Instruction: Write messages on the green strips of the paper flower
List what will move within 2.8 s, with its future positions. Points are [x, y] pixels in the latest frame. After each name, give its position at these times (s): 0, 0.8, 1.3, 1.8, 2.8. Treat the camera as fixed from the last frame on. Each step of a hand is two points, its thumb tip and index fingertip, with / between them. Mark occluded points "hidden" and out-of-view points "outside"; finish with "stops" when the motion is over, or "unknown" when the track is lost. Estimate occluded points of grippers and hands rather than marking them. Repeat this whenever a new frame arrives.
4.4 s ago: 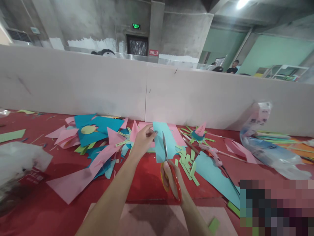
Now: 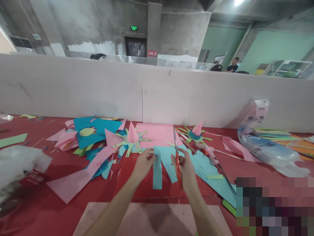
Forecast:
red and yellow scissors: [177, 159] [160, 132] stops
pink pen: hidden hidden [183, 141] [181, 145] [177, 158]
left hand: [156, 155]/[156, 151] [156, 163]/[157, 163] [156, 162]/[157, 162] [157, 162]/[157, 162] [157, 161]/[154, 163]
right hand: [173, 156]/[177, 150] [167, 128]/[166, 126] [185, 147]/[187, 144] unknown

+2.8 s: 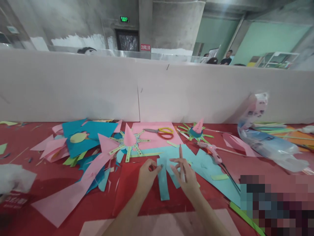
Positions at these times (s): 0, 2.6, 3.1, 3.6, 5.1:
light blue paper strip: [163, 178] [183, 160] [178, 170] [167, 174] [169, 169]
pink pen: [182, 162] [219, 162] [206, 165] [180, 167] [199, 170]
left hand: [160, 166]/[156, 168] [155, 164]/[156, 159] [153, 173]/[156, 166] [170, 195]/[166, 177] [169, 198]/[160, 177]
right hand: [174, 167]/[175, 164] [205, 157]/[214, 159] [204, 165]/[204, 161] [174, 178]/[169, 169] [190, 172]/[189, 166]

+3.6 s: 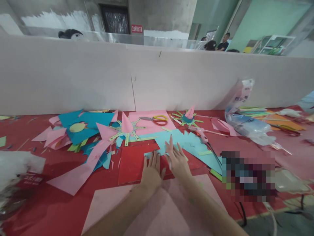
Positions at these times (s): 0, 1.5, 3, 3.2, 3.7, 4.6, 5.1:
light blue paper strip: [161, 153] [162, 149] [152, 152] stops
pink pen: [171, 146] [187, 147] [164, 148] [161, 145] stops
left hand: [164, 168]/[160, 155] [162, 170]/[155, 156] [161, 172]/[157, 158] stops
right hand: [166, 155]/[162, 148] [180, 149]/[179, 145] [153, 143]/[152, 147] [151, 143]/[153, 147] stops

